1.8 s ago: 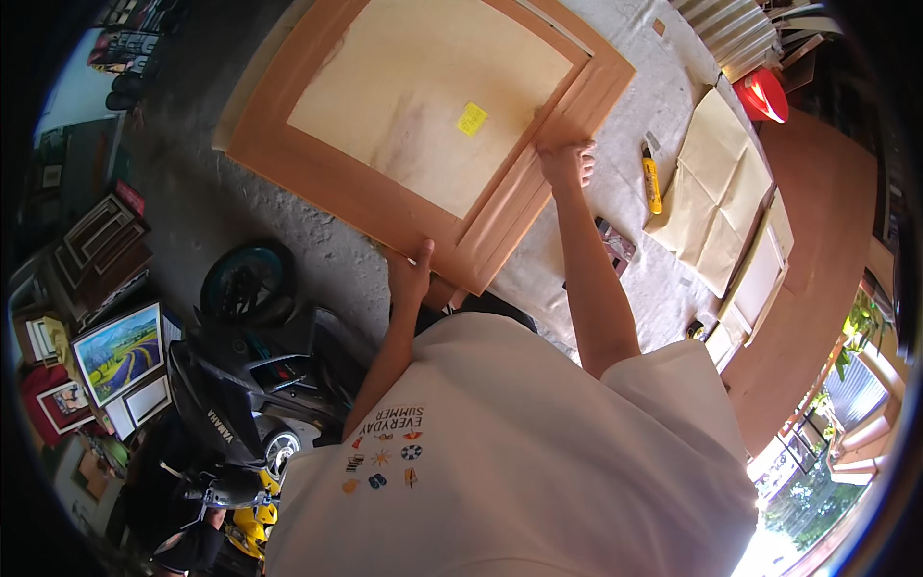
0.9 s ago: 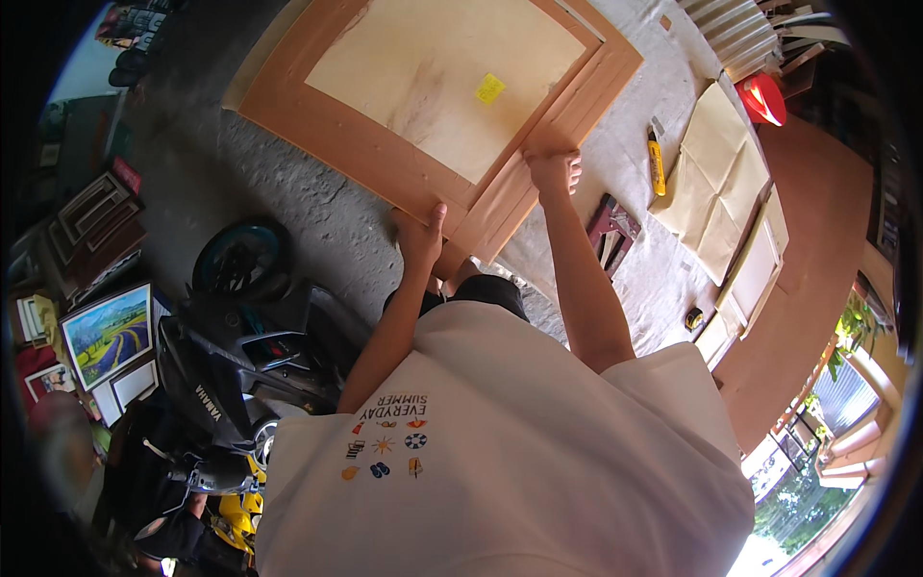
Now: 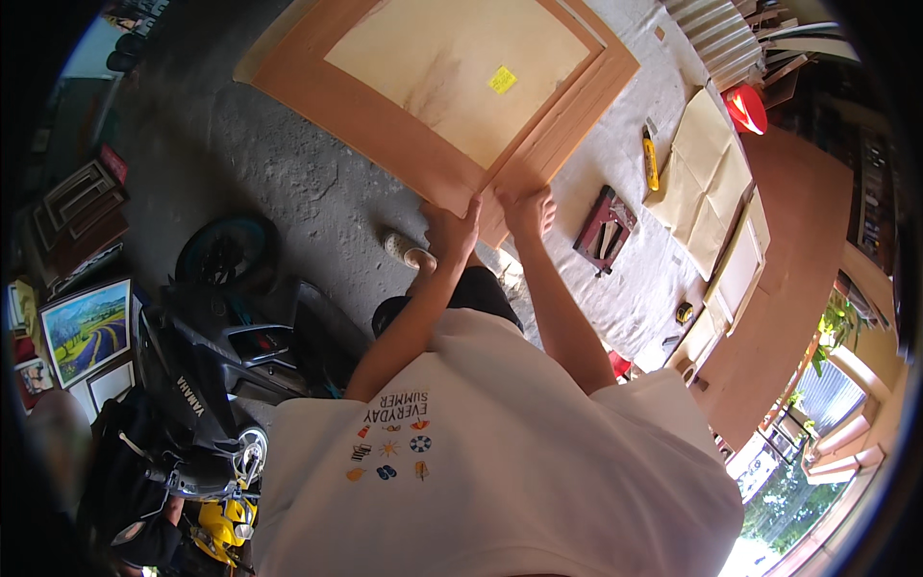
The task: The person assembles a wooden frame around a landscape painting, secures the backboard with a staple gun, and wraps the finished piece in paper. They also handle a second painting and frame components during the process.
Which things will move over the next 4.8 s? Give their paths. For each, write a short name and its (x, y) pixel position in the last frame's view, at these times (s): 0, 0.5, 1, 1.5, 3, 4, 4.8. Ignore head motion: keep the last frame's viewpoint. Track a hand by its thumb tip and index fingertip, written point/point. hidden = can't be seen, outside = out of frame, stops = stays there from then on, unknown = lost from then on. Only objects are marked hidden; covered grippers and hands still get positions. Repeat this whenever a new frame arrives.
roll of brown tape: hidden hidden hidden hidden (484, 225) (461, 241) (451, 262)
yellow utility knife: (650, 159) (650, 159) (650, 159) (650, 159) (503, 213) (506, 233) (484, 183)
left hand: (479, 196)/(432, 199) (486, 199)/(411, 205) (473, 209)/(405, 208) (475, 201)/(414, 200) (475, 207)/(422, 193) (462, 228)/(439, 205) (455, 259)/(442, 218)
right hand: (490, 196)/(552, 187) (554, 126)/(618, 128) (597, 60)/(652, 77) (512, 154)/(589, 147) (507, 222)/(500, 196) (523, 243)/(512, 217) (475, 201)/(493, 148)

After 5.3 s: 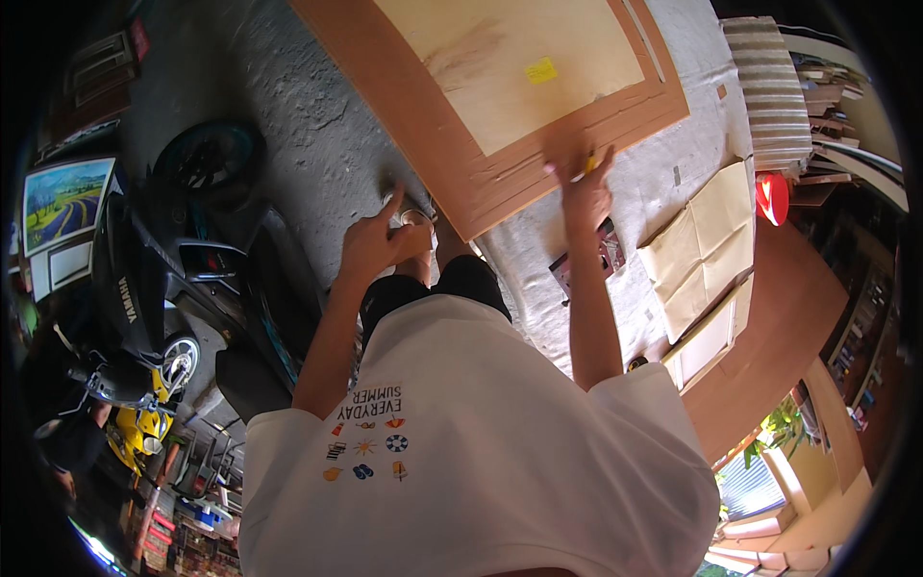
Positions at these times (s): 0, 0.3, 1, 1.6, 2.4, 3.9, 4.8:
wood-framed apple tree painting: (505, 50) (505, 50) (505, 50) (456, 20) (493, 45) (490, 35) (490, 35)
roll of brown tape: (412, 238) (403, 156) (494, 61) (494, 61) (494, 61) (426, 207) (433, 221)
yellow utility knife: (591, 163) (670, 140) (691, 178) stops
left hand: (410, 229)/(402, 186) (403, 156)/(390, 110) (439, 118)/(397, 101) (270, 101)/(268, 121) outside (534, 139)/(530, 131) (647, 88)/(648, 79)
right hand: (545, 167)/(616, 149) (641, 127)/(685, 136) (650, 60)/(665, 68) (628, 81)/(619, 106) (528, 214)/(512, 229) (419, 203)/(419, 219) (426, 224)/(415, 234)

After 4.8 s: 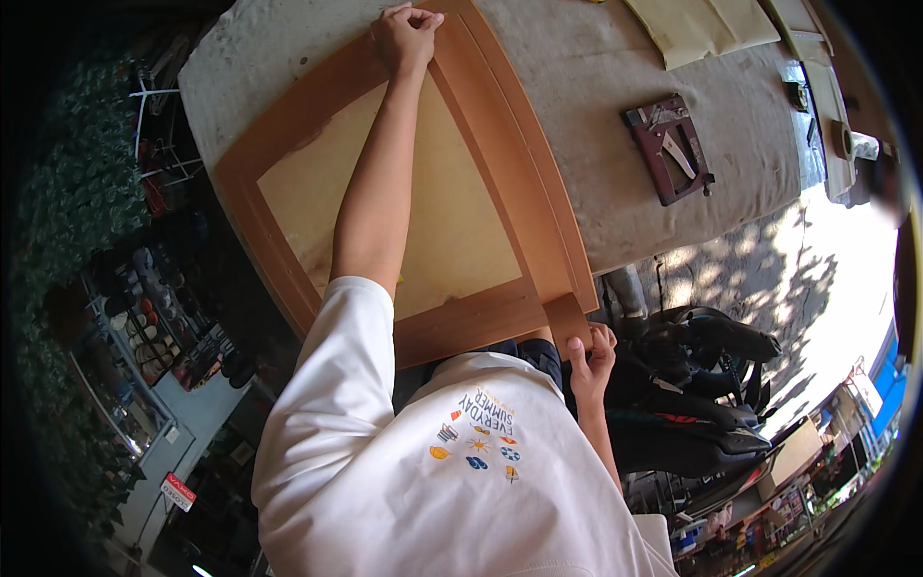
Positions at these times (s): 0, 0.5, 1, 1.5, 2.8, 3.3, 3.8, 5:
roll of brown tape: (568, 326) (557, 318) (571, 348) (570, 340) hidden hidden hidden hidden
left hand: (439, 17)/(425, 16) (460, 41)/(455, 8) (438, 30)/(446, 8) (455, 35)/(448, 6) (580, 317)/(535, 301) (544, 302)/(515, 304) (543, 295)/(516, 297) (555, 267)/(518, 288)
right hand: (567, 339)/(574, 337) (554, 336)/(567, 334) (570, 351)/(581, 358) (570, 341)/(578, 341) (445, 39)/outside (452, 43)/outside (493, 102)/(528, 45) (534, 189)/(569, 122)

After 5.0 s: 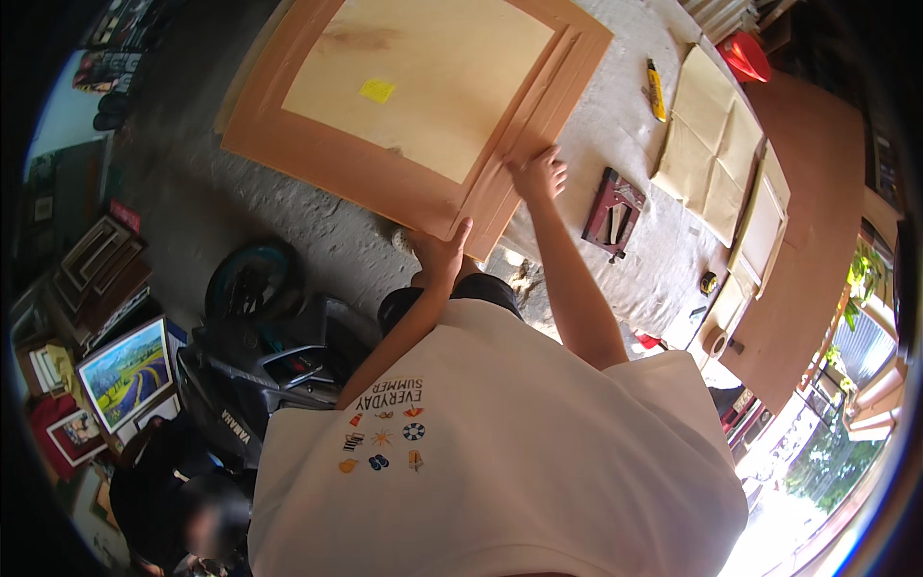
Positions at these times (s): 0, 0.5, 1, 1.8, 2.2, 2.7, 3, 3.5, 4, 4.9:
left hand: (464, 220)/(414, 217) (470, 210)/(408, 220) (466, 204)/(412, 221) (469, 220)/(405, 236) (468, 216)/(405, 227) (464, 218)/(404, 233) (462, 218)/(402, 234) (462, 217)/(407, 231) (463, 217)/(405, 232) (456, 216)/(409, 225)
right hand: (500, 159)/(563, 147) (483, 176)/(547, 161) (480, 185)/(544, 166) (525, 119)/(594, 108) (518, 129)/(580, 111) (492, 172)/(572, 140) (556, 54)/(627, 56) (526, 90)/(601, 68) (533, 80)/(611, 57) (567, 45)/(632, 39)

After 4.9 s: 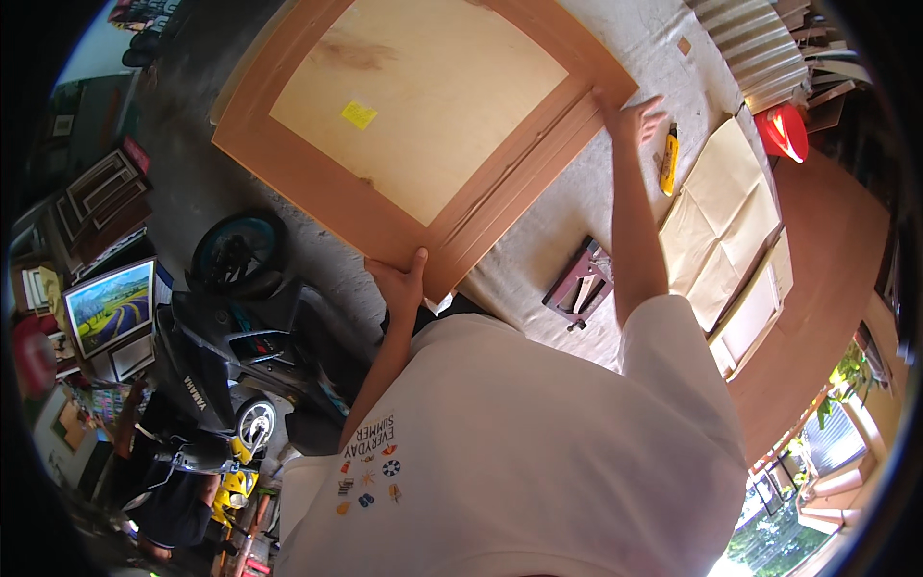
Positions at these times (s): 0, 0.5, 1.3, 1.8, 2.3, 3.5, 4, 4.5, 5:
roll of brown tape: hidden hidden hidden hidden hidden (410, 290) (413, 287) (412, 299) (388, 329)
yellow utility knife: (669, 160) (669, 160) (669, 160) (676, 143) (675, 157) (421, 279) (456, 290) (434, 262) (422, 268)
left hand: (424, 250)/(378, 247) (440, 248)/(377, 245) (437, 250)/(376, 248) (435, 252)/(379, 246) (437, 262)/(387, 246) (415, 282)/(397, 257) (416, 281)/(403, 258) (411, 291)/(395, 257) (382, 324)/(363, 293)
right hand: (591, 90)/(665, 99) (500, 171)/(584, 129) (481, 182)/(559, 124) (664, 143)/(687, 148) (695, 138)/(684, 135) (455, 274)/(442, 245) (476, 277)/(480, 243) (449, 255)/(466, 205) (433, 266)/(456, 211)

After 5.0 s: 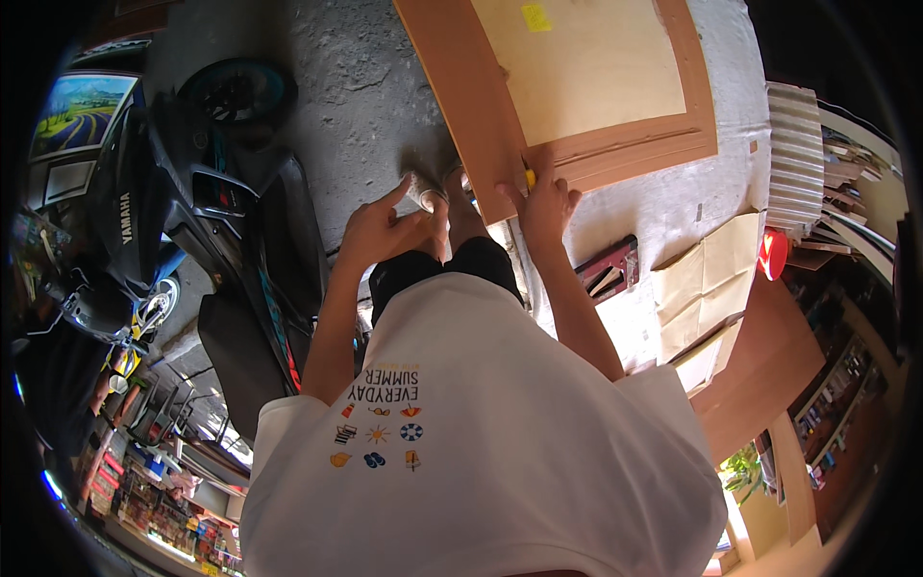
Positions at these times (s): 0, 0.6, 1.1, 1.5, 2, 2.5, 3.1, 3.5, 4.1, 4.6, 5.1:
wood-framed apple tree painting: (580, 46) (580, 46) (580, 46) (580, 46) (579, 33) outside (813, 58) (807, 50) (794, 23) outside outside
roll of brown tape: (418, 228) (396, 191) (614, 225) (608, 244) stops
yellow utility knife: (529, 176) (531, 187) (706, 212) (699, 235) stops
left hand: (415, 219)/(408, 177) (397, 175)/(386, 135) (601, 252)/(643, 253) (583, 235)/(609, 210) (455, 113)/(454, 114) (845, 80)/outside outside unknown
right hand: (497, 187)/(551, 151) (500, 195)/(561, 162) (685, 209)/(702, 216) (689, 191)/(706, 191) (617, 154)/(650, 132) (700, 157)/(716, 143) (811, 181)/(807, 179) (783, 173)/(789, 178) (790, 191)/(777, 188) (722, 112)/(692, 124) (730, 113)/(694, 108)

